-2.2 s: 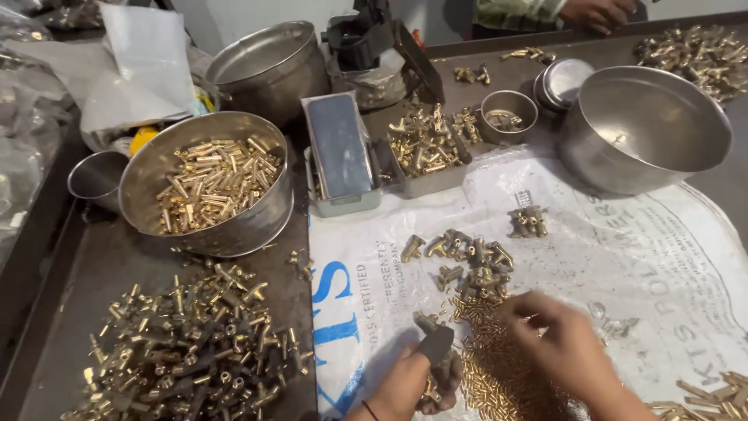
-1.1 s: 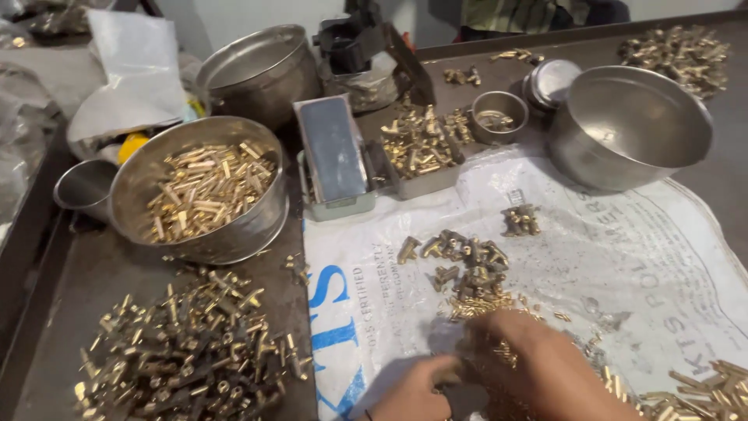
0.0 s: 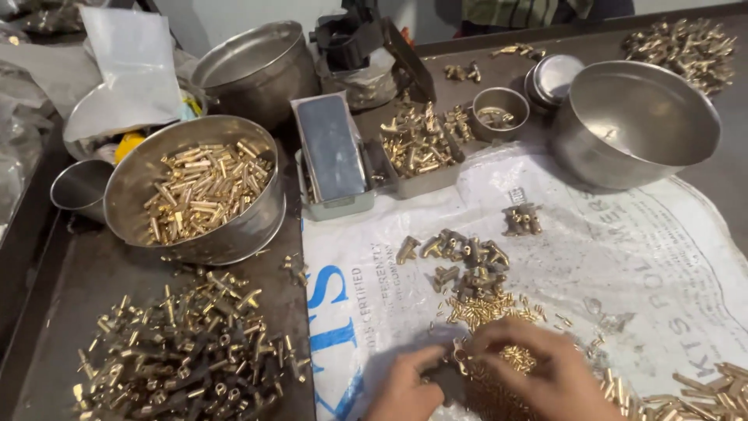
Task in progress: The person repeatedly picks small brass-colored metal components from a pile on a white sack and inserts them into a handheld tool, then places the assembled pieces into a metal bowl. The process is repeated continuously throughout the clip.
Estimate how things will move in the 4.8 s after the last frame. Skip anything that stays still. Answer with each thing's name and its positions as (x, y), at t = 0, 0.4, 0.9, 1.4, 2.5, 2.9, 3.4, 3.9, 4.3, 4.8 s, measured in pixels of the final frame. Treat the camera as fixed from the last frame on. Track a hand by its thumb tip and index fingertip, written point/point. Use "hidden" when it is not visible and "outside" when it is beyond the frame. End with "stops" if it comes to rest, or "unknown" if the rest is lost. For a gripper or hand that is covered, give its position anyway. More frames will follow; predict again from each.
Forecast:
handful of brass T-shaped fittings: (456, 355) (442, 383) (439, 382) (430, 357) (445, 377) (447, 379) (443, 383) (430, 384) (401, 369) (408, 370)
left hand: (450, 382)/(461, 351) (460, 396)/(467, 363) (463, 399)/(464, 370) (449, 374)/(447, 353) (461, 390)/(468, 381) (458, 399)/(466, 381) (451, 397)/(463, 382) (434, 348)/(446, 372) (391, 317)/(420, 352) (406, 325)/(425, 347)
right hand: (494, 358)/(482, 336) (489, 389)/(478, 369) (497, 393)/(489, 378) (689, 393)/(692, 382) (529, 344)/(515, 326) (470, 360)/(457, 352) (468, 376)/(459, 367) (466, 343)/(454, 328) (444, 334)/(437, 313) (434, 356)/(430, 344)

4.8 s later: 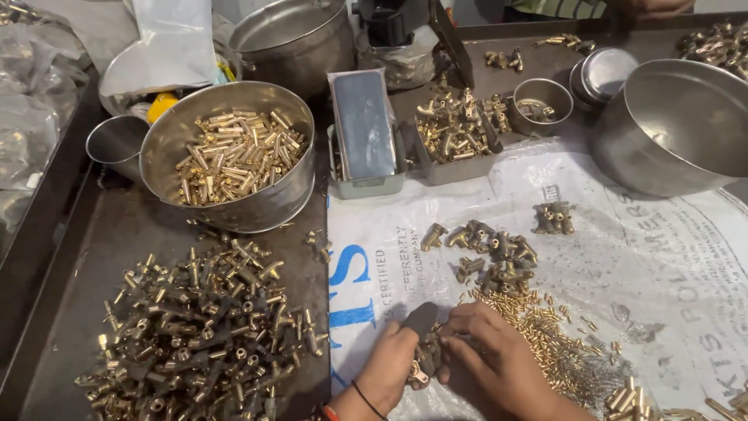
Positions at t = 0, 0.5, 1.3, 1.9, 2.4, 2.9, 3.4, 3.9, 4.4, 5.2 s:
handful of brass T-shaped fittings: (425, 357) (425, 356) (423, 354) (460, 353) (460, 345) (462, 356) (465, 352) (462, 356) (455, 347) (472, 358)
left hand: (427, 312)/(444, 336) (285, 313)/(287, 282) (444, 367)/(442, 358) (465, 377)/(477, 357) (461, 366)/(480, 357) (468, 379)/(482, 356) (477, 371)/(483, 349) (469, 377)/(484, 360) (460, 366)/(479, 349) (468, 384)/(479, 365)
right hand: (454, 346)/(451, 333) (487, 323)/(489, 309) (589, 322)/(593, 309) (535, 321)/(533, 302) (534, 327)/(526, 307) (486, 355)/(479, 344) (496, 349)/(488, 334) (493, 356)/(487, 345) (705, 407)/(712, 395) (493, 341)/(488, 340)

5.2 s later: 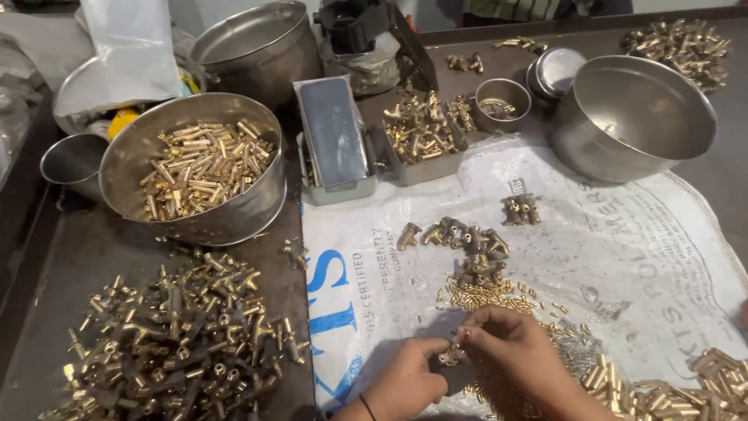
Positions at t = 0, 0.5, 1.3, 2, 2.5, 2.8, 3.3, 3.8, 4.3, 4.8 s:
handful of brass T-shaped fittings: (451, 353) (449, 353) (387, 338) (393, 351) (398, 347) (404, 363) (416, 364) (406, 327) (420, 343) (416, 349)
left hand: (449, 379)/(458, 359) (441, 381)/(459, 358) (380, 299)/(402, 328) (391, 315)/(403, 335) (389, 313)/(407, 334) (400, 324)/(418, 342) (419, 336)/(429, 350) (415, 323)/(422, 316) (423, 359)/(435, 331) (424, 365)/(437, 340)
right hand: (470, 335)/(465, 334) (470, 334)/(465, 335) (431, 325)/(427, 307) (417, 330)/(420, 313) (414, 355)/(411, 336) (419, 358)/(420, 343) (476, 278)/(485, 255) (459, 318)/(449, 289) (446, 339)/(442, 324) (449, 366)/(439, 349)

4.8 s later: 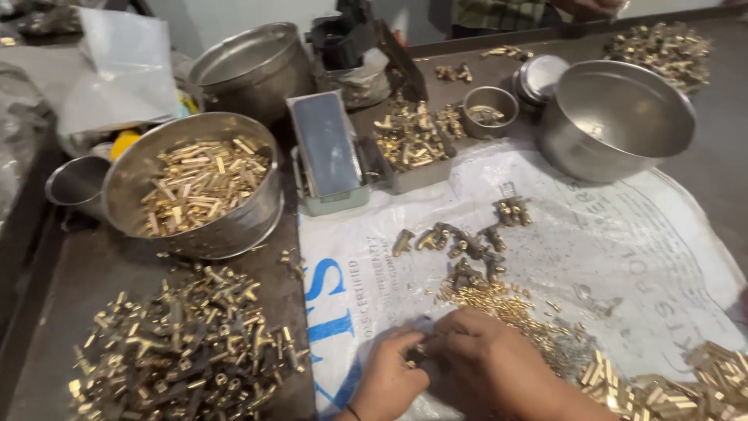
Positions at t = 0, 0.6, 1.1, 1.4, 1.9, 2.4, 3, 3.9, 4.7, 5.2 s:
handful of brass T-shaped fittings: (415, 354) (428, 348) (425, 350) (437, 352) (435, 360) (431, 360) (434, 359) (414, 358) (412, 364) (417, 378)
left hand: (424, 369)/(435, 345) (438, 364)/(454, 347) (437, 365)/(450, 353) (434, 376)/(450, 356) (436, 383)/(450, 371) (442, 381)/(455, 374) (446, 381)/(447, 376) (412, 319)/(431, 352) (415, 323)/(427, 336) (429, 340)/(436, 368)
right hand: (446, 369)/(436, 352) (598, 366)/(608, 358) (516, 312)/(505, 305) (459, 332)/(449, 337) (446, 347)/(456, 346) (441, 352)/(447, 342) (442, 343)/(455, 347) (434, 326)/(429, 313) (429, 355)/(429, 339) (515, 274)/(512, 268)

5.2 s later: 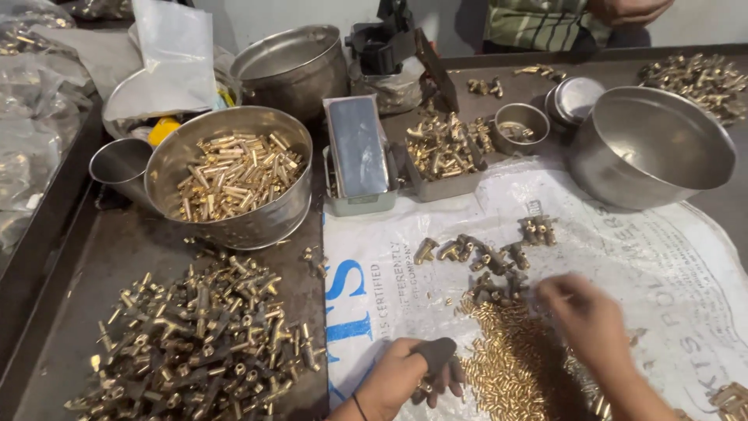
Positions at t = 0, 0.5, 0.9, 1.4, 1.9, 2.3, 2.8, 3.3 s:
handful of brass T-shaped fittings: (430, 384) (429, 387) (433, 391) (432, 349) (443, 361) (442, 369) (438, 360) (444, 358)
left hand: (446, 347)/(451, 376) (453, 359)/(458, 371) (457, 364)/(463, 364) (454, 360)/(453, 341) (466, 373)/(465, 368) (464, 385)/(468, 371) (454, 366)/(464, 357) (462, 372)/(469, 357)
right hand: (538, 290)/(534, 284) (487, 293)/(490, 276) (495, 289)/(499, 273) (554, 318)/(554, 312) (544, 334)/(541, 317) (477, 368)/(471, 352) (597, 371)/(598, 363) (646, 386)/(646, 375)

